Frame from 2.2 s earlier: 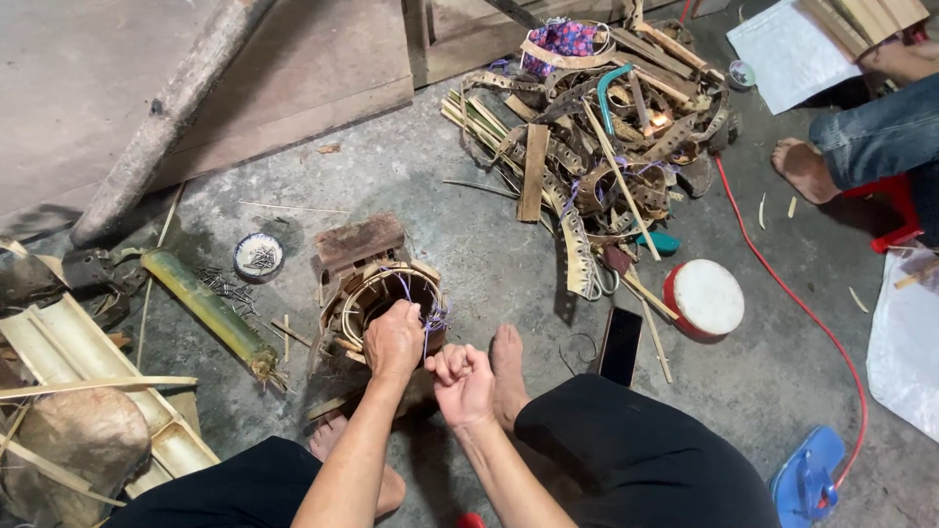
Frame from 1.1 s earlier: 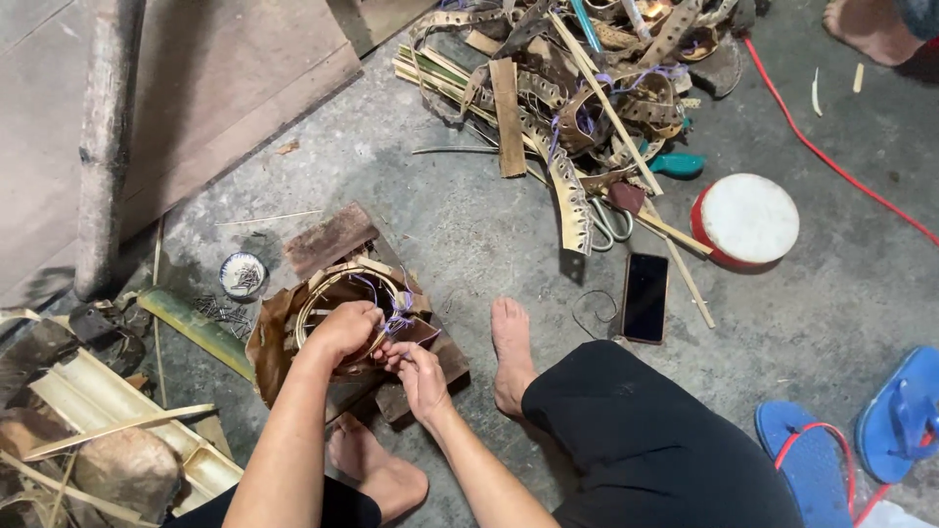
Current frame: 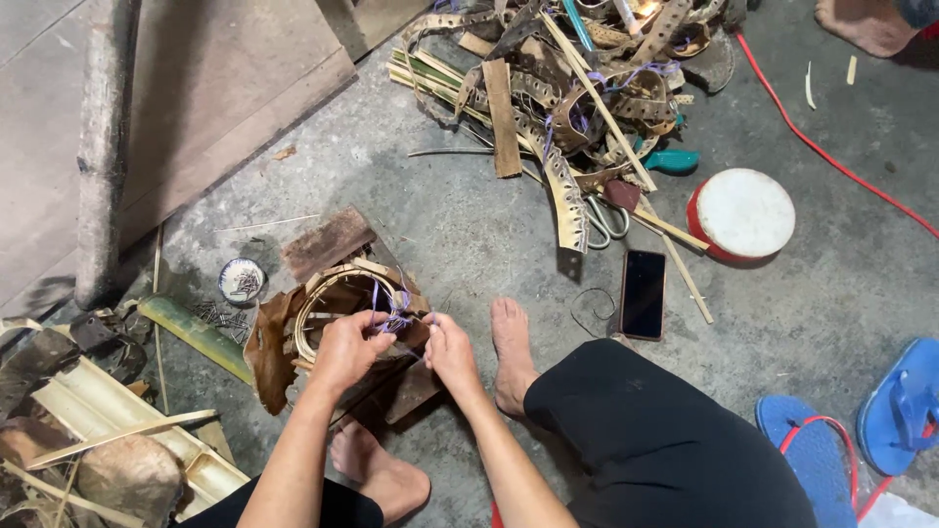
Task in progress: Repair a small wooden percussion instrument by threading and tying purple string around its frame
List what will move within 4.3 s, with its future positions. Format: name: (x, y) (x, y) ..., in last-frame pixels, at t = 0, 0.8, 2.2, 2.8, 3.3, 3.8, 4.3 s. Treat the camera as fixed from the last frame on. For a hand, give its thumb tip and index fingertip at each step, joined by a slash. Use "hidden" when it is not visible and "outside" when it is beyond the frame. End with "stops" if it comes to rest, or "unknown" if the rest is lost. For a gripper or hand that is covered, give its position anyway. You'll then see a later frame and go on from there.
left hand: (391, 337)/(387, 318) (397, 313)/(399, 306) (321, 358)/(330, 354) (399, 329)/(394, 310) (388, 334)/(390, 314) (372, 338)/(369, 342) (367, 334)/(370, 349)
right hand: (435, 327)/(422, 321) (421, 325)/(424, 329) (401, 330)/(397, 318) (346, 391)/(358, 381) (422, 330)/(408, 328) (404, 326)/(405, 330) (388, 330)/(386, 328)

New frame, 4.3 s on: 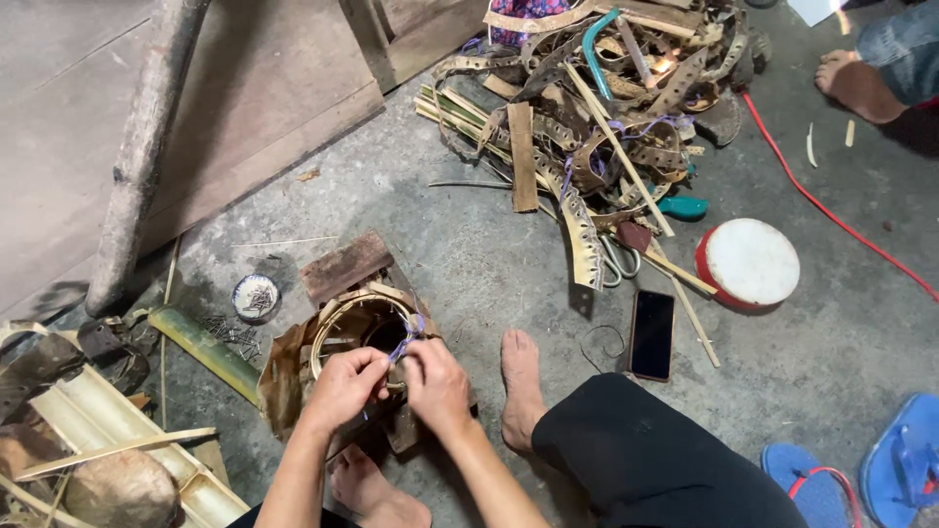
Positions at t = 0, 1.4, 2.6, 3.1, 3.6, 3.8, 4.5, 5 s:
left hand: (388, 360)/(390, 376) (358, 379)/(342, 409) (410, 379)/(428, 394) (342, 359)/(327, 356) (394, 354)/(409, 320) (406, 347)/(418, 336) (399, 347)/(400, 346) (387, 339)/(385, 352)
right hand: (410, 358)/(407, 356) (473, 329)/(466, 360) (424, 363)/(428, 363) (419, 368)/(419, 379) stops

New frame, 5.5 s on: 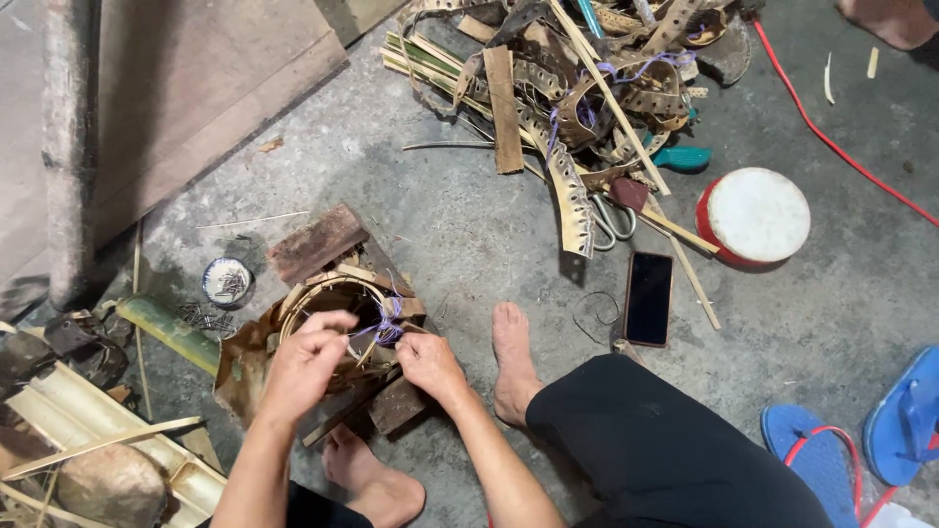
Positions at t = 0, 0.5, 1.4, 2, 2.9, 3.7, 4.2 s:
left hand: (347, 342)/(338, 371) (371, 345)/(353, 355) (390, 355)/(367, 335) (379, 349)/(369, 342) (387, 344)/(382, 334) (363, 350)/(376, 347) (364, 336)/(362, 337)
right hand: (398, 346)/(399, 358) (400, 373)/(400, 385) (388, 388)/(392, 402) (435, 378)/(421, 370) (398, 362)/(385, 362) (366, 351)/(370, 358) (374, 344)/(369, 321)

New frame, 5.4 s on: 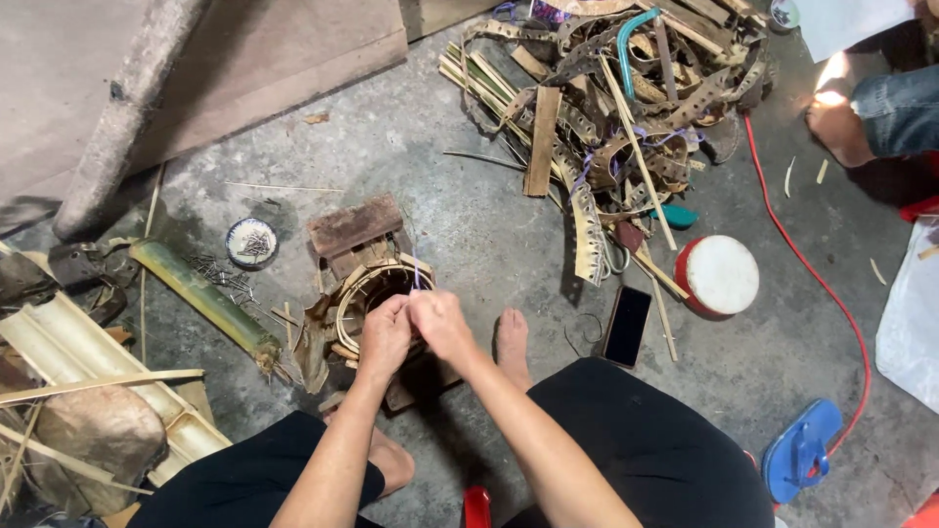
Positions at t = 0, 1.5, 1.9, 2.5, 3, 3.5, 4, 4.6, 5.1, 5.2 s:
purple string: (418, 287) (432, 322) (433, 313) (432, 322) (431, 315) (430, 315) (432, 316) (428, 316) (427, 322) (433, 317)
left hand: (409, 301)/(424, 307) (421, 314)/(433, 315) (419, 318)/(414, 322) (404, 298)/(412, 313) (418, 303)/(415, 320) (429, 322)/(429, 325) (422, 313)/(427, 304) (421, 311)/(427, 311) (422, 316)/(415, 324) (409, 327)/(401, 331)
right hand: (413, 299)/(420, 325) (434, 309)/(421, 311) (449, 314)/(456, 313) (448, 313)/(447, 323) (450, 303)/(448, 314) (438, 311)/(427, 311) (450, 326)/(458, 323) (437, 312)/(423, 308) (439, 311)/(440, 307) (452, 308)/(451, 304)

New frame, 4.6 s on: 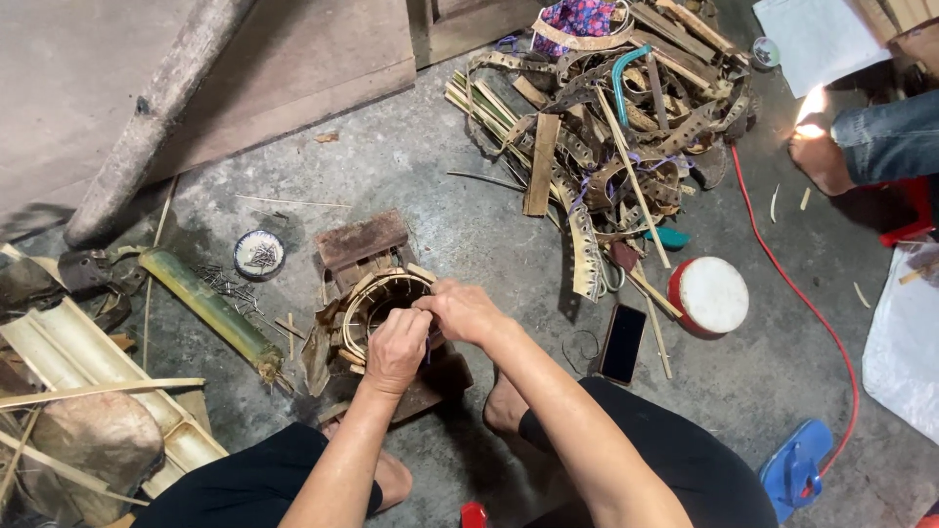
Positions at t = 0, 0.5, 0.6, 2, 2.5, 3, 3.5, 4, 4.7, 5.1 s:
dark flat strip: hidden hidden hidden (387, 385) (386, 374) (419, 346) (408, 353) (411, 347) (413, 344) (416, 341)
left hand: (422, 317)/(427, 318) (422, 323)/(416, 330) (409, 334)/(401, 338) (333, 400)/(326, 408) (332, 413)/(331, 395) (405, 367)/(404, 368) (410, 368)/(400, 346) (418, 362)/(404, 350) (413, 361)/(403, 344) (409, 355)/(407, 333)
right hand: (437, 318)/(424, 315) (439, 318)/(439, 315) (451, 316)/(451, 312) (435, 400)/(424, 371) (436, 394)/(422, 375) (437, 372)/(432, 346) (422, 361)/(423, 346) (429, 353)/(434, 337) (423, 352)/(427, 326) (438, 350)/(437, 318)

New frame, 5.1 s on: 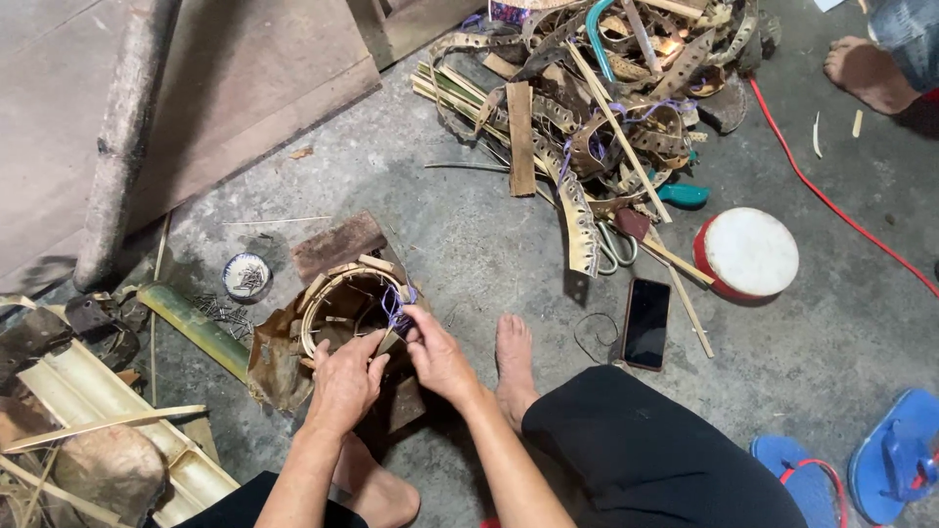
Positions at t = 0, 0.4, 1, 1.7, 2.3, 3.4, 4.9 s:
left hand: (388, 355)/(384, 332) (369, 373)/(383, 321) (376, 331)/(379, 335) (375, 330)/(373, 346) (376, 323)/(379, 331) (348, 412)/(331, 432) (384, 358)/(381, 344)
right hand: (410, 345)/(403, 310) (394, 351)/(380, 330) (392, 351)/(375, 327) (389, 348)/(375, 328) (391, 345)/(375, 322) (396, 349)/(382, 330) (397, 354)/(405, 345)

